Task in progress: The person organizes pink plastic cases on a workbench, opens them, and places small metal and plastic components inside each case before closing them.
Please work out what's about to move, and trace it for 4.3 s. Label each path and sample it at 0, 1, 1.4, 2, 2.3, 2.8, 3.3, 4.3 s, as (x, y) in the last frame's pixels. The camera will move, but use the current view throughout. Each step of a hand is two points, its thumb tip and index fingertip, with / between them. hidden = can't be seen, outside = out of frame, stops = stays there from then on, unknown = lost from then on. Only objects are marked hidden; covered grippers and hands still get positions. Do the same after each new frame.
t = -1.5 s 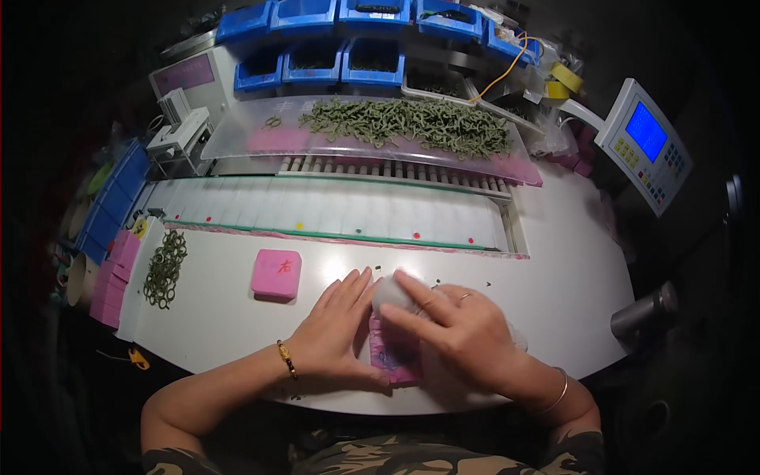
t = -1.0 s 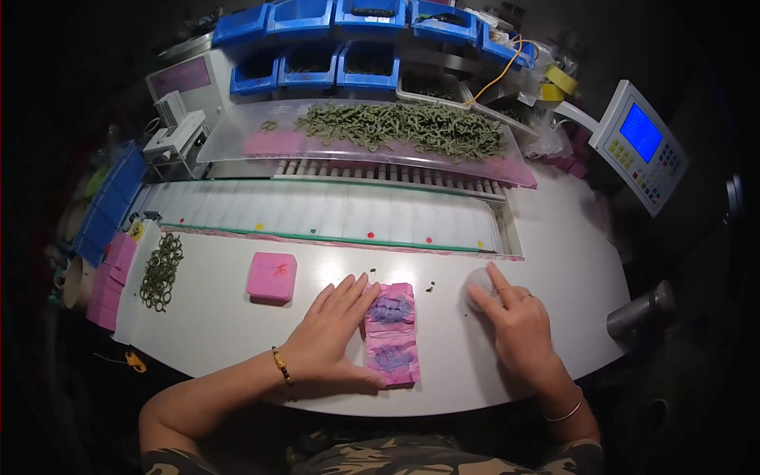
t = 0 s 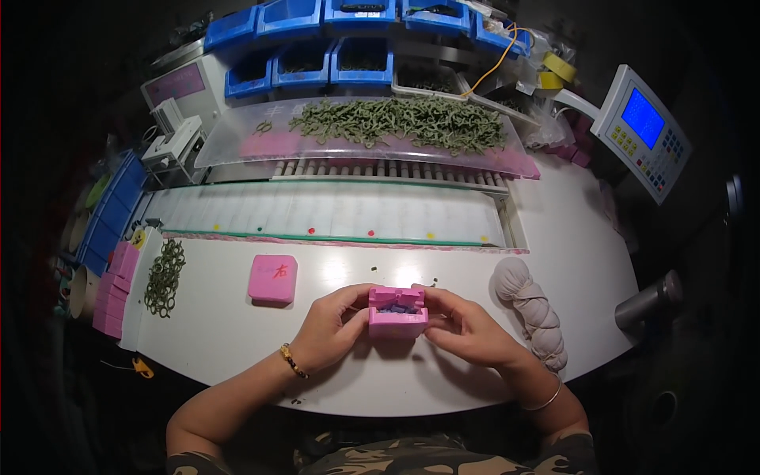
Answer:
pink rubber mold case with yellow dot: (398, 312) (406, 307) (391, 301) (386, 314) (388, 324) (393, 285) (372, 279) (167, 195)
left hand: (372, 312)/(378, 290) (374, 314)/(369, 283) (392, 320)/(388, 290) (385, 330)/(387, 302) (391, 340)/(396, 310) (381, 300)/(362, 264) (386, 308)/(364, 265) (270, 277)/(263, 239)
right hand: (422, 332)/(411, 289) (419, 312)/(422, 298) (411, 316)/(409, 286) (404, 326)/(406, 299) (414, 340)/(414, 312) (407, 311)/(411, 284) (394, 296)/(394, 276) (435, 260)/(431, 238)

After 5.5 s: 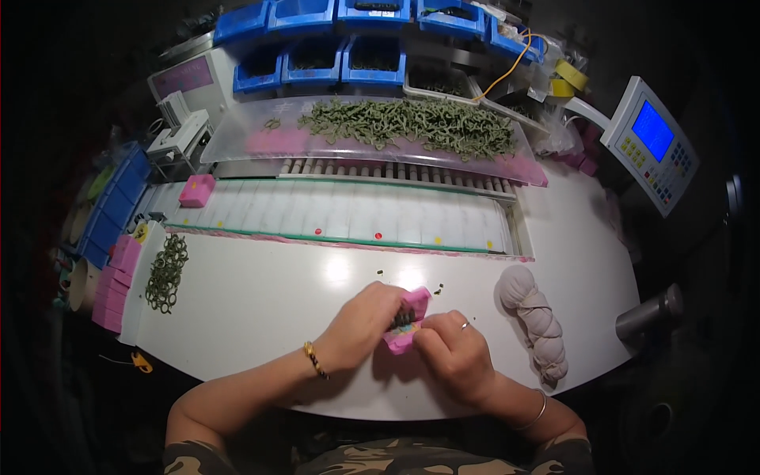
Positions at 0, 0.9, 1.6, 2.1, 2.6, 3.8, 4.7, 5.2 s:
pink rubber mold case with red mark: (406, 321) (395, 332) (400, 323) (400, 353) stops
small green molded ring cluster: (404, 318) (404, 318) (402, 341) (427, 253) (395, 271) (402, 277) stops
left hand: (401, 303)/(411, 295) (385, 293)/(397, 293) (381, 280)/(387, 277) (400, 307)/(399, 281) (398, 278)/(400, 276) (402, 292)/(406, 284) (399, 283)/(398, 266) (392, 283)/(397, 262)
right hand: (422, 349)/(419, 340) (411, 322)/(401, 295) (409, 329)/(408, 320) (448, 245)/(437, 242) (418, 278)/(416, 267) (414, 285)/(409, 269) (416, 275)/(416, 270) (411, 284)/(414, 270)

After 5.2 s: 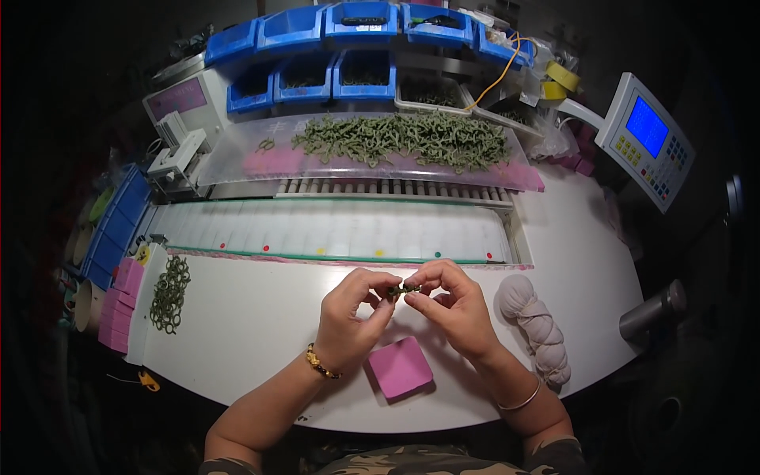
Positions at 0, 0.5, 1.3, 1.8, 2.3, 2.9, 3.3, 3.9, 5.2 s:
pink rubber mold case with red mark: (400, 367) (400, 367) (400, 367) (400, 367) (400, 367) (400, 367) (403, 366) (395, 351) (396, 352)
twisted white cloth powder pouch: (536, 329) (536, 329) (536, 329) (536, 329) (536, 329) (536, 329) (536, 329) (536, 329) (512, 332)
small green molded ring cluster: (401, 291) (404, 287) (399, 276) (410, 281) (473, 280) hidden hidden hidden hidden
left hand: (390, 298)/(393, 278) (392, 293)/(404, 296) (385, 291)/(385, 288) (392, 296)/(389, 292) (392, 302)/(389, 296) (402, 325)/(392, 314) (402, 395)/(397, 359) (380, 311)/(381, 305) (395, 402)/(387, 309)
right hand: (408, 299)/(411, 285) (416, 296)/(415, 285) (425, 283)/(419, 263) (422, 284)/(417, 270) (472, 263)/(471, 261) (513, 243)/(505, 235) (443, 381)/(433, 345) (424, 402)/(413, 386) (513, 348)/(509, 310)

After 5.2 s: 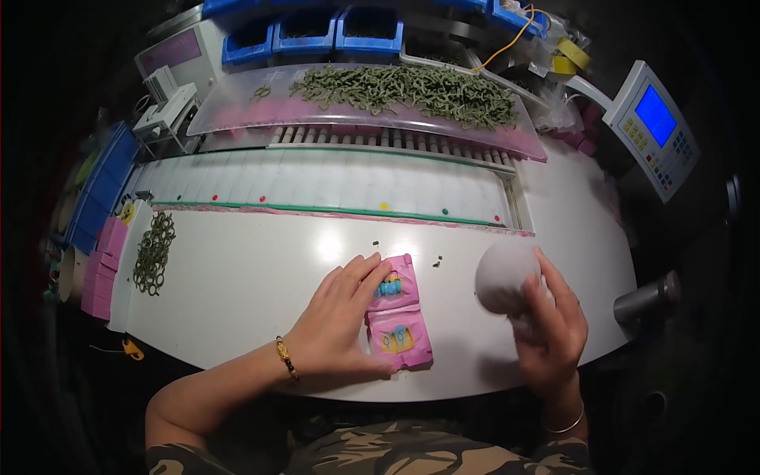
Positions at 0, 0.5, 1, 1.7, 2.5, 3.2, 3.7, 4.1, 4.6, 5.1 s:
pink rubber mold case with red mark: (397, 312) (394, 314) (397, 314) (400, 308) (411, 305) (406, 287) (405, 288) (419, 269) (316, 190) (245, 160)
twisted white cloth powder pouch: (522, 297) (467, 326) (457, 281) (538, 286) (556, 292) stops
left hand: (392, 369)/(387, 266) (392, 360)/(388, 264) (393, 368)/(381, 256) (395, 365)/(373, 250) (383, 323)/(382, 293) (379, 310)/(375, 291) (379, 305)/(368, 279) (377, 290)/(360, 257) (325, 215)/(303, 190) (262, 174)/(239, 157)
right hand: (519, 316)/(521, 272) (460, 353)/(437, 328) (454, 298)/(425, 275) (512, 295)/(498, 258) (426, 313)/(423, 272) (415, 301)/(420, 278) (415, 306)/(414, 276) (425, 271)/(421, 262) (437, 278)/(444, 230) (461, 322)/(486, 252)

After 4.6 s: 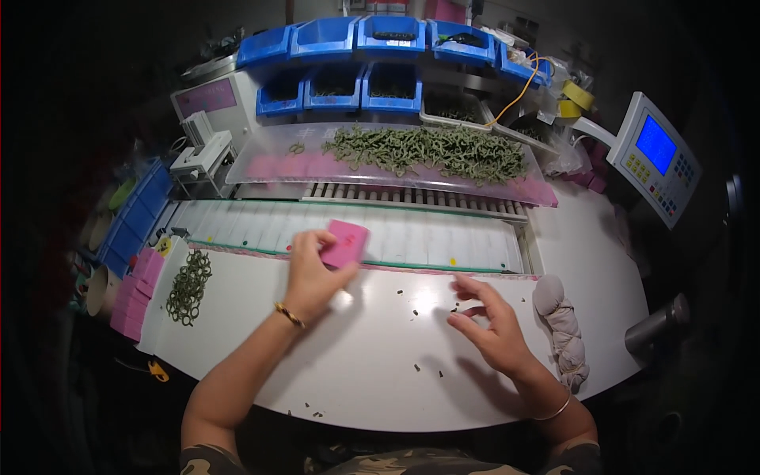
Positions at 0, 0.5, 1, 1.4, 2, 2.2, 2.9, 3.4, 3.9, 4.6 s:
pink rubber mold case with red mark: (344, 245) (277, 212) (214, 213) (214, 213) (214, 213) (214, 213) (214, 213) (214, 213) (214, 213) hidden
left hand: (349, 265)/(329, 242) (290, 224)/(269, 207) (325, 456)/(332, 431) (318, 453)/(320, 432) (305, 442)/(304, 432) (305, 438)/(303, 430) (300, 445)/(302, 433) (307, 444)/(309, 431) (312, 448)/(319, 433) (448, 214)/(431, 200)
right hand: (450, 321)/(456, 278) (473, 360)/(495, 296) (368, 343)/(365, 281) (291, 420)/(258, 368) (347, 436)/(322, 364) (446, 398)/(458, 323) (325, 474)/(279, 425) (464, 341)/(484, 292) (415, 383)/(398, 329) (549, 208)/(563, 201)

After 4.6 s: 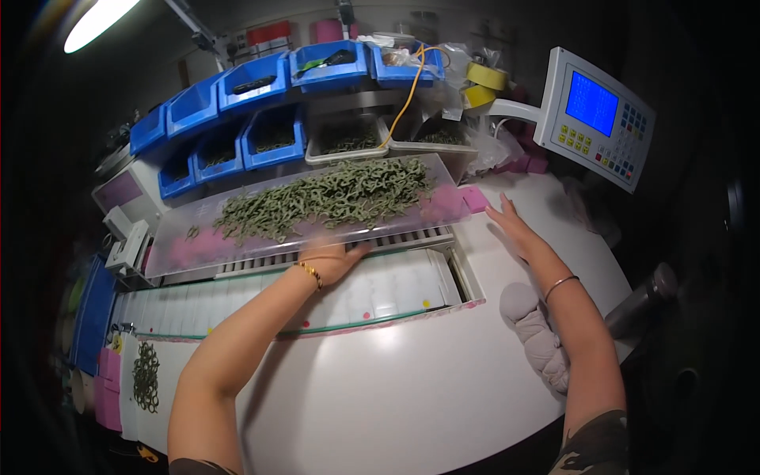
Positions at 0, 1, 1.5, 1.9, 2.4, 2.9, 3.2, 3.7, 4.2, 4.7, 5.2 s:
row of pink rubber mold cases: (427, 214) (461, 266) (385, 331) (338, 359) (286, 373) (248, 394) stops
pink rubber mold case with yellow dot: (471, 198) (503, 246) (440, 290) (377, 341) (347, 356) (341, 359) (335, 357) (450, 324) (430, 315) (343, 359) (345, 357)
left hand: (367, 253)/(349, 240) (447, 300)/(424, 255) (356, 357)/(339, 310) (313, 387)/(305, 327) (251, 384)/(235, 335) (234, 337)/(223, 296) (293, 348)/(285, 314) (276, 337)/(274, 315) (338, 350)/(334, 322) (338, 395)/(335, 322) (344, 402)/(336, 330)
right hand: (485, 209)/(502, 194) (508, 234)/(503, 227) (453, 298)/(454, 265) (408, 363)/(407, 301) (374, 383)/(378, 320) (346, 392)/(344, 320) (334, 389)/(331, 330) (448, 348)/(438, 305) (418, 353)/(407, 293) (327, 417)/(314, 333) (326, 386)/(328, 346)

